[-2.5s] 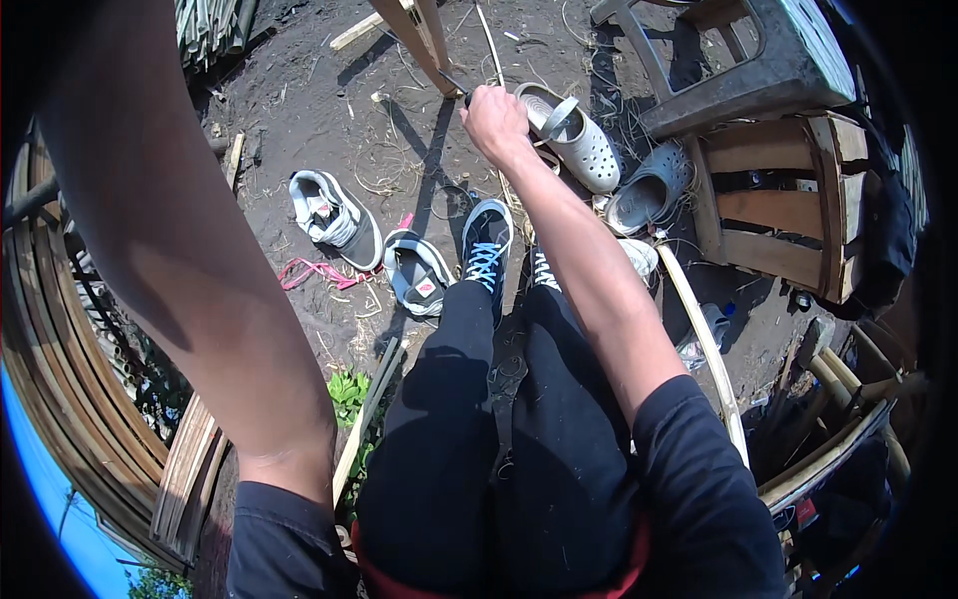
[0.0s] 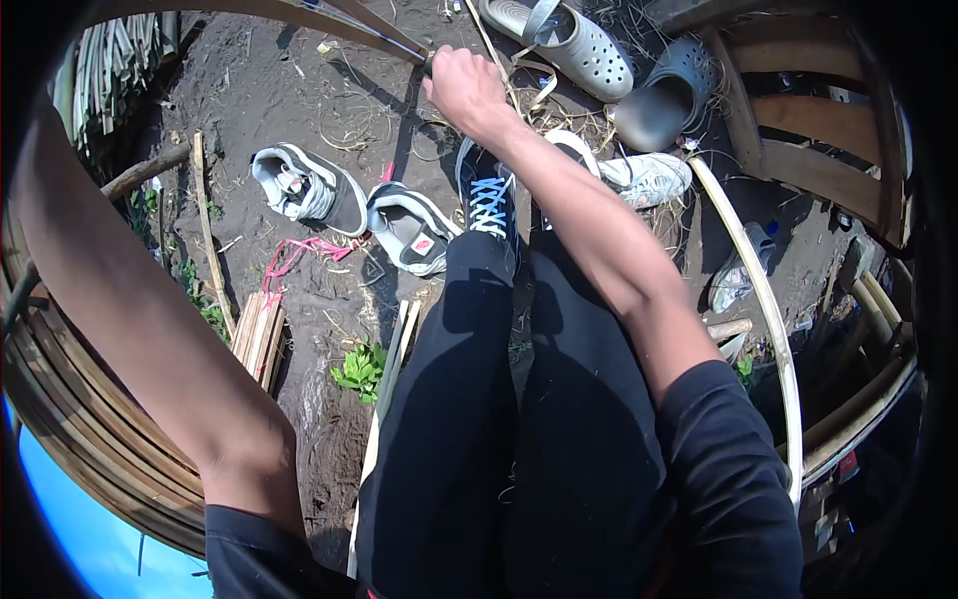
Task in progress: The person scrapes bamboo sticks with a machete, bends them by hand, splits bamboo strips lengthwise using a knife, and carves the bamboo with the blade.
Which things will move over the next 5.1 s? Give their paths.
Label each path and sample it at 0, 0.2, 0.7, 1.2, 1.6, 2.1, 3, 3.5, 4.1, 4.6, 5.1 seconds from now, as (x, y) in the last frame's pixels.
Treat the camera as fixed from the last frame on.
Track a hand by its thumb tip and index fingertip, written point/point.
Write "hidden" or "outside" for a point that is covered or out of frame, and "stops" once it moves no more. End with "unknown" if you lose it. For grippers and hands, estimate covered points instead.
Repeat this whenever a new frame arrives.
machete with black handle: (392, 42) (342, 17) (386, 30) (378, 11) outside (358, 13) (403, 55) (421, 47) (447, 143) hidden hidden
long flat bamboo strip: (254, 6) (161, 34) (140, 82) (283, 29) (355, 19) outside (288, 73) (61, 220) hidden hidden hidden
right hand: (424, 77)/(448, 74) (399, 56)/(421, 40) (428, 60)/(448, 48) outside (406, 5)/outside (427, 14)/(434, 7) (446, 73)/(451, 74) (495, 99)/(509, 90) (587, 266)/(602, 224) unknown

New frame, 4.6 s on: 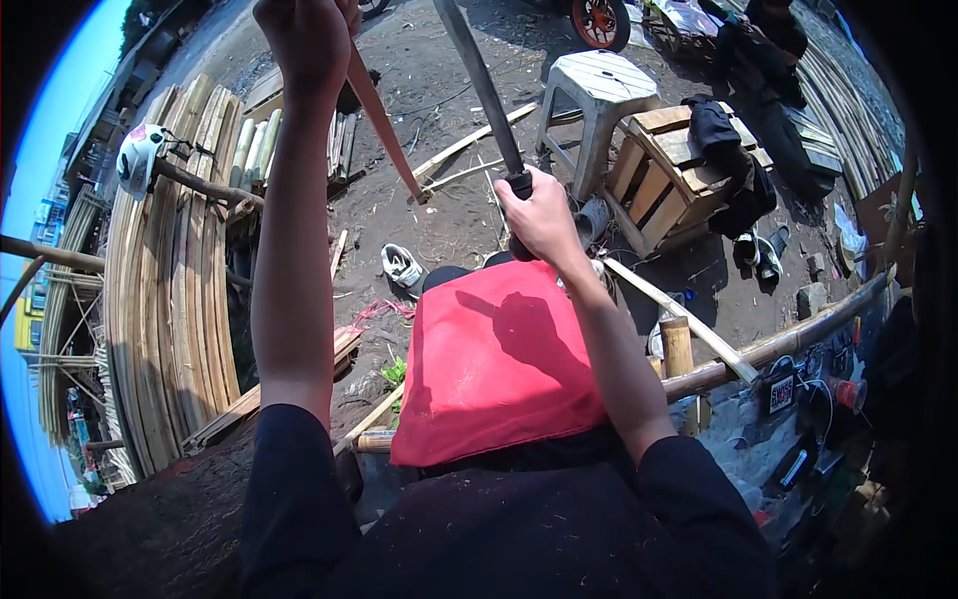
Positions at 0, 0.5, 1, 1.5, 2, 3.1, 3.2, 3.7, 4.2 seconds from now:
machete with black handle: (486, 93) (414, 165) (692, 170) (810, 286) (837, 340) (886, 338) (901, 338) hidden (901, 411)
long flat bamboo strip: (356, 75) (285, 15) (403, 215) (623, 285) (610, 320) (569, 264) (578, 281) (685, 274) (720, 262)
right hand: (497, 184)/(509, 199) (430, 211)/(444, 219) (625, 211)/(628, 240) (731, 257)/(736, 281) (763, 283)/(765, 303) (870, 285)/(858, 287) (882, 295)/(870, 300) (915, 348)/(912, 327) (899, 385)/(897, 367)

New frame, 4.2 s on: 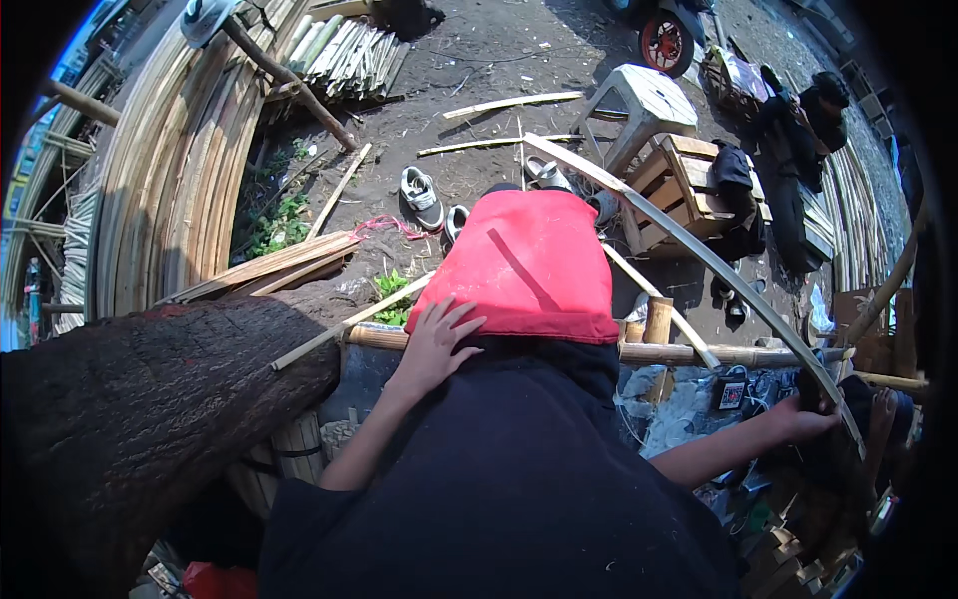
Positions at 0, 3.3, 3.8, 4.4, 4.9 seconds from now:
machete with black handle: (838, 427) (740, 334) (736, 335) (740, 332) (764, 305)
long flat bamboo strip: (716, 265) (599, 290) (591, 285) (557, 266) (547, 278)
right hand: (839, 405)/(839, 392) (720, 305)/(708, 300) (721, 306)/(707, 313) (732, 302)/(720, 309) (750, 283)/(741, 282)

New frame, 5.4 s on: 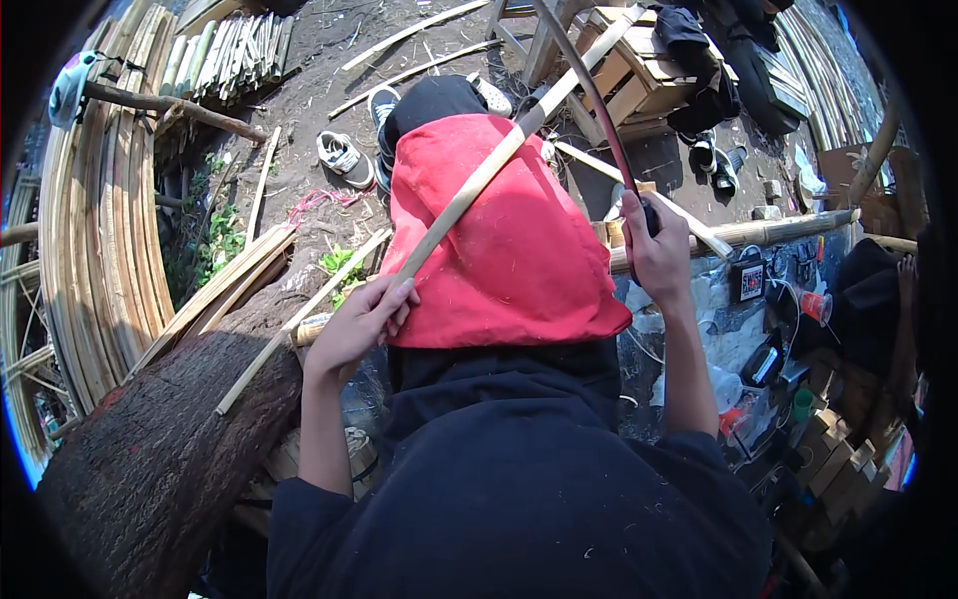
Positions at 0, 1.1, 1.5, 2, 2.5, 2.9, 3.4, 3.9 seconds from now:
machete with black handle: (599, 108) (445, 214) (444, 220) (458, 175) (467, 169) (453, 198) (542, 53) (476, 180)
long flat bamboo strip: (482, 177) (504, 144) (496, 163) (471, 216) (484, 168) (489, 177) (466, 221) (498, 156)
left hand: (406, 281)/(413, 304) (457, 249)/(441, 266) (461, 247)/(451, 259) (420, 361)/(414, 374) (443, 289)/(439, 302) (452, 273)/(446, 286) (396, 399)/(393, 398) (460, 254)/(451, 269)
right hand: (624, 196)/(627, 221) (520, 244)/(573, 231) (516, 239)/(582, 230) (537, 204)/(592, 193) (543, 201)/(593, 209) (524, 228)/(583, 220) (591, 96)/(632, 131) (534, 226)/(581, 237)

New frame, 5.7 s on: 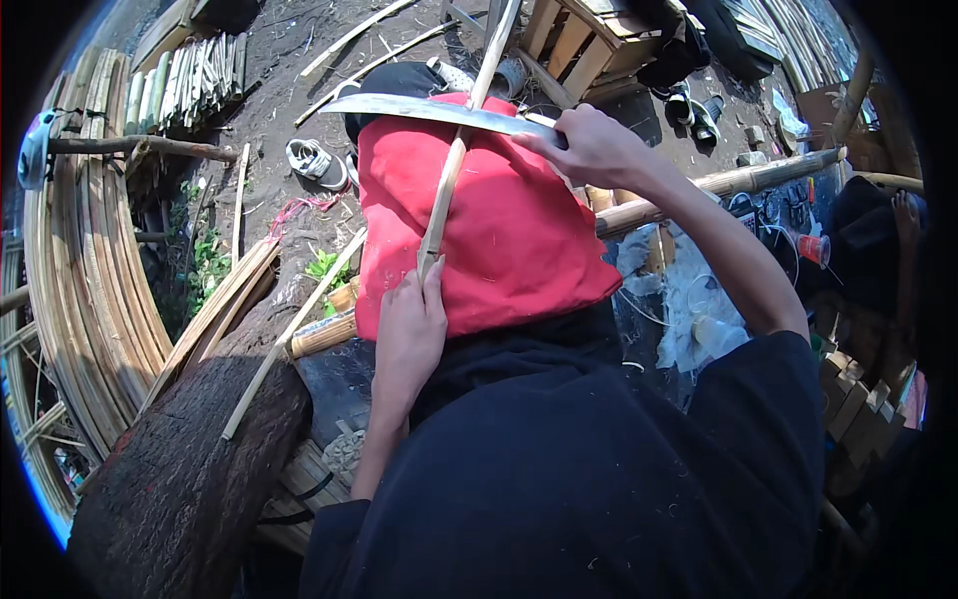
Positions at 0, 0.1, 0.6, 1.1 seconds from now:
machete with black handle: (457, 115) (434, 228) (460, 131) (442, 198)
long flat bamboo strip: (454, 162) (455, 161) (453, 176) (456, 186)
left hand: (435, 266)/(436, 278) (431, 267)/(430, 274) (424, 301)/(425, 309) (414, 324)/(413, 327)
right hand: (508, 175)/(569, 181) (506, 234)/(566, 210) (525, 167)/(578, 177) (513, 210)/(567, 192)

